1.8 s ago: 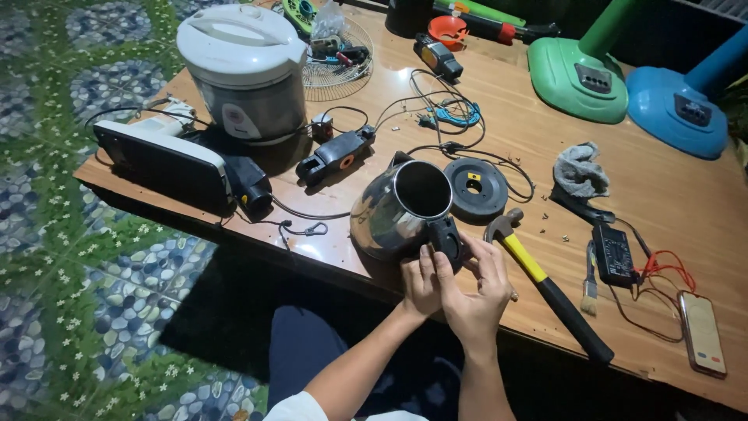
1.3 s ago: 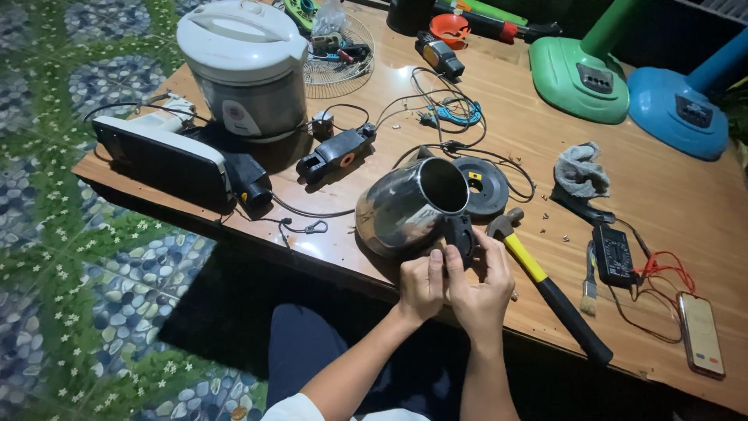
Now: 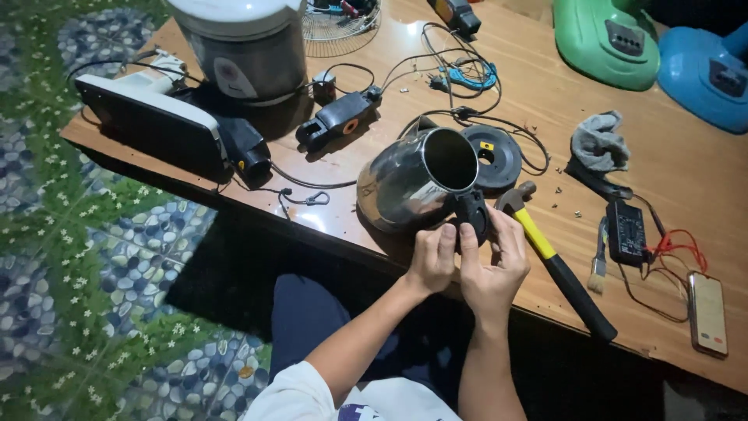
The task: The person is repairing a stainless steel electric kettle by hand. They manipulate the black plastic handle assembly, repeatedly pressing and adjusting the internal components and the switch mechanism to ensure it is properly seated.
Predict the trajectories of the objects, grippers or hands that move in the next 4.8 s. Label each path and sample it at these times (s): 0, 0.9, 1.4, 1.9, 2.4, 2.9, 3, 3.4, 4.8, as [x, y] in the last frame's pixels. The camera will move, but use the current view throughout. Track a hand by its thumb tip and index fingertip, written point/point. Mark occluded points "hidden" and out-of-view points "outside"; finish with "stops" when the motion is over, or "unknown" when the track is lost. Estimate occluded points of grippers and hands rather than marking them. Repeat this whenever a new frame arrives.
stainless steel electric kettle: [417, 181] [409, 184] [407, 181] [401, 179] [396, 175] [397, 176] stops
black plastic handle cover: [472, 214] [465, 215] [461, 212] [463, 213] [487, 211] [482, 231] [476, 225] [477, 219] [475, 233]
left hand: [453, 221]/[464, 253] [445, 208]/[466, 255] [440, 208]/[458, 209] [435, 203]/[454, 213] [417, 195]/[451, 211] [417, 188]/[459, 213] [425, 190]/[460, 213] [441, 196]/[451, 193] [435, 204]/[447, 206]
right hand: [463, 221]/[481, 202] [454, 224]/[474, 204] [452, 222]/[473, 200] [458, 234]/[477, 208] [475, 223]/[495, 207] [455, 212]/[467, 200] [453, 210]/[464, 199] [455, 210]/[458, 204] [455, 221]/[461, 209]

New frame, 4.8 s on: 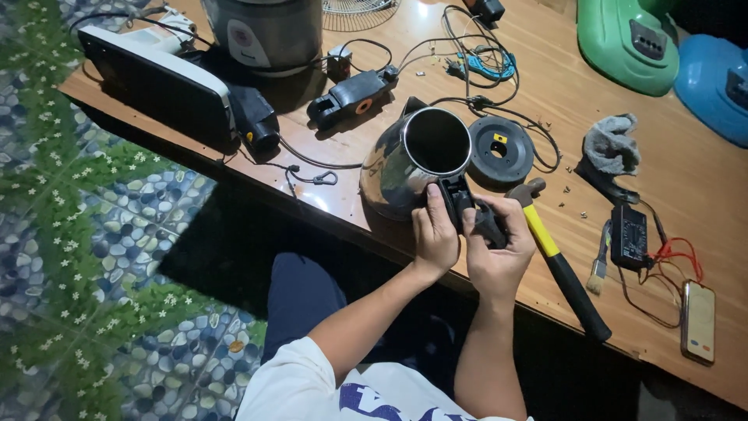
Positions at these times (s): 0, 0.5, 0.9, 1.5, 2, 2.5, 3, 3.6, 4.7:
black plastic handle cover: [489, 225] [479, 223] [480, 215] [477, 220] [482, 222] [477, 221] [468, 222] [459, 201] [462, 200]
left hand: [450, 191]/[460, 193] [466, 203]/[439, 177] [465, 193]/[471, 203] [469, 200]/[441, 177] [467, 205]/[438, 180] [462, 194]/[464, 209] [459, 213]/[434, 182] [455, 215]/[437, 183] [440, 197]/[469, 210]
right hand: [468, 210]/[477, 198] [462, 205]/[472, 195] [465, 197]/[473, 193] [460, 199]/[469, 197] [459, 199]/[469, 197] [459, 199]/[471, 199] [442, 213]/[465, 190] [444, 196]/[470, 175] [450, 191]/[472, 178]

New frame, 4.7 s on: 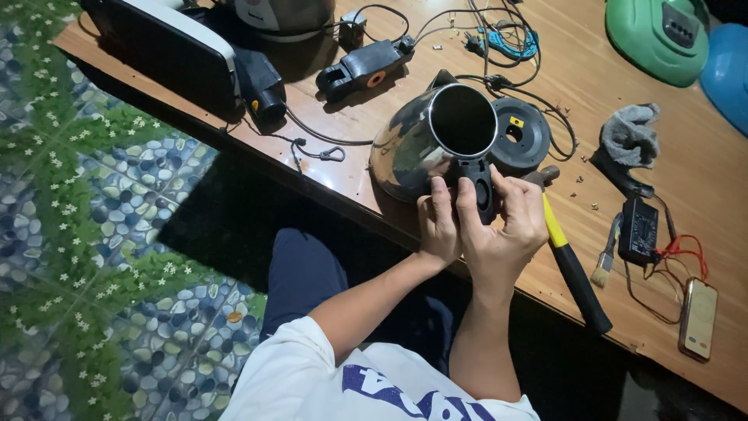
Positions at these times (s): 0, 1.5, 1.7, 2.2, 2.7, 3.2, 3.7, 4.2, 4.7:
black plastic handle cover: [478, 189] [477, 189] [482, 190] [484, 197] [473, 197] [466, 193] [461, 192] stops
left hand: [455, 185]/[483, 199] [444, 195]/[463, 235] [445, 199]/[465, 238] [481, 230]/[472, 214] [483, 230]/[465, 212] [470, 224]/[451, 186] [462, 226]/[456, 199] [460, 226]/[455, 212] [457, 223]/[455, 222]
right hand: [467, 179]/[491, 166] [464, 175]/[486, 166] [471, 181]/[490, 170] [488, 186]/[498, 176] [482, 186]/[493, 151] [466, 197]/[479, 146] [472, 192]/[479, 143] [468, 195]/[476, 148] [457, 200]/[473, 143]

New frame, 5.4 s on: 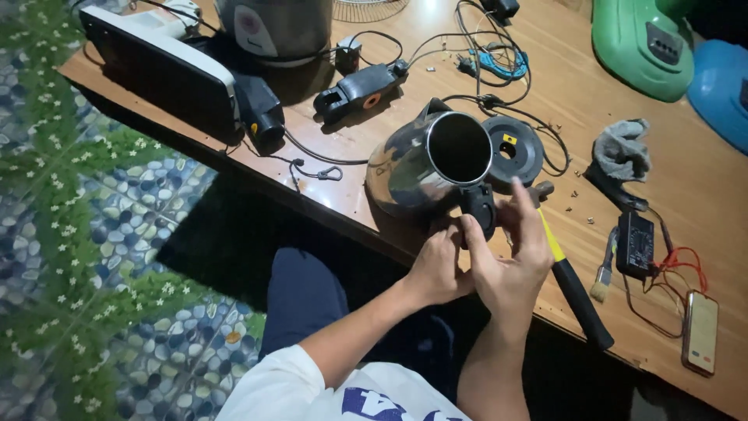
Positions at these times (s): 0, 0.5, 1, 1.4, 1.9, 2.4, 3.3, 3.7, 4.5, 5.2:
stainless steel electric kettle: [428, 161] [420, 158] [446, 145] [445, 144] [447, 143] [445, 137] [449, 142] [445, 138] stops
black plastic handle cover: [478, 212] [470, 206] [471, 188] [484, 189] [498, 188] [492, 194] [491, 206] [479, 186] stops
left hand: [491, 262]/[471, 251] [473, 232]/[448, 234] [481, 230]/[455, 227] [494, 215]/[463, 217] [489, 208]/[462, 215] [482, 194]/[453, 213] [468, 189]/[456, 222] [491, 201]/[456, 211] [474, 203]/[451, 215] [476, 228]/[471, 208]
right hand: [468, 218]/[516, 179] [455, 211]/[480, 186] [461, 199]/[487, 172] [500, 199]/[500, 182] [504, 205]/[501, 190] [486, 197]/[498, 186] [461, 193]/[471, 169] [509, 184]/[512, 162] [465, 184]/[476, 176] [471, 180]/[473, 167]

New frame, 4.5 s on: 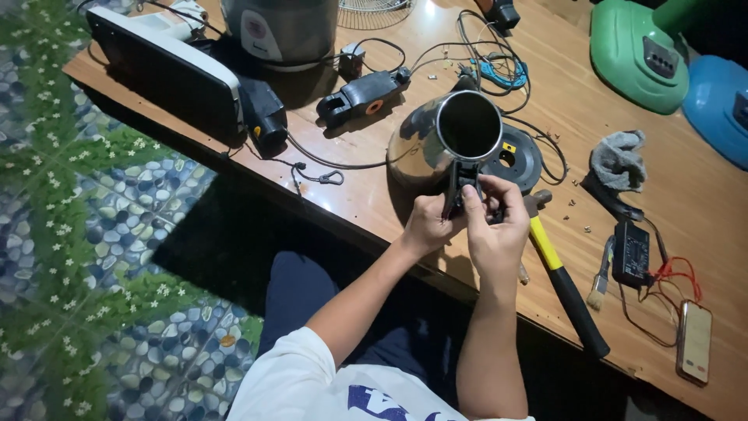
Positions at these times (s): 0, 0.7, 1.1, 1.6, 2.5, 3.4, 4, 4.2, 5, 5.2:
stainless steel electric kettle: [445, 141] [446, 137] [442, 134] [440, 127] [450, 134] [447, 128] stops
small dark plastic switch piece: hidden hidden hidden hidden [476, 169] [471, 204] [468, 221] [468, 223] [467, 229] [467, 229]
left hand: [476, 206]/[453, 218] [478, 232]/[474, 211] [441, 164]/[484, 152] [440, 151]/[451, 193] [433, 80]/[432, 47] [428, 87]/[442, 58] [429, 79]/[442, 54] stops
right hand: [467, 188]/[479, 179] [474, 184]/[476, 171] [472, 180]/[468, 165] [474, 167]/[464, 149] [474, 165]/[475, 149] [475, 184]/[475, 180] [450, 209]/[465, 204] [464, 202]/[473, 197] [472, 183]/[471, 141] [470, 171]/[471, 139]

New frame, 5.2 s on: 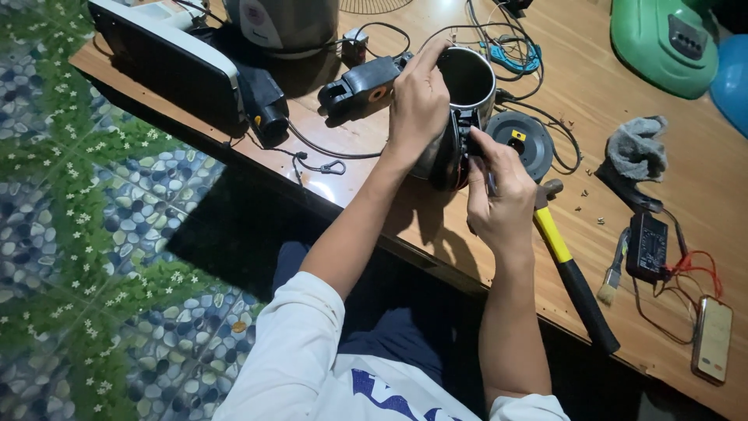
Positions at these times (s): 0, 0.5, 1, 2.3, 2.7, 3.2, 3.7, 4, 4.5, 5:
right hand: [475, 164]/[474, 130] [468, 160]/[471, 126] [471, 157]/[476, 118] [477, 154]/[472, 126] [475, 156]/[468, 127] [470, 152]/[466, 128] [476, 161]/[489, 124] [472, 168]/[488, 143] [465, 166]/[468, 130] [482, 183]/[496, 148]

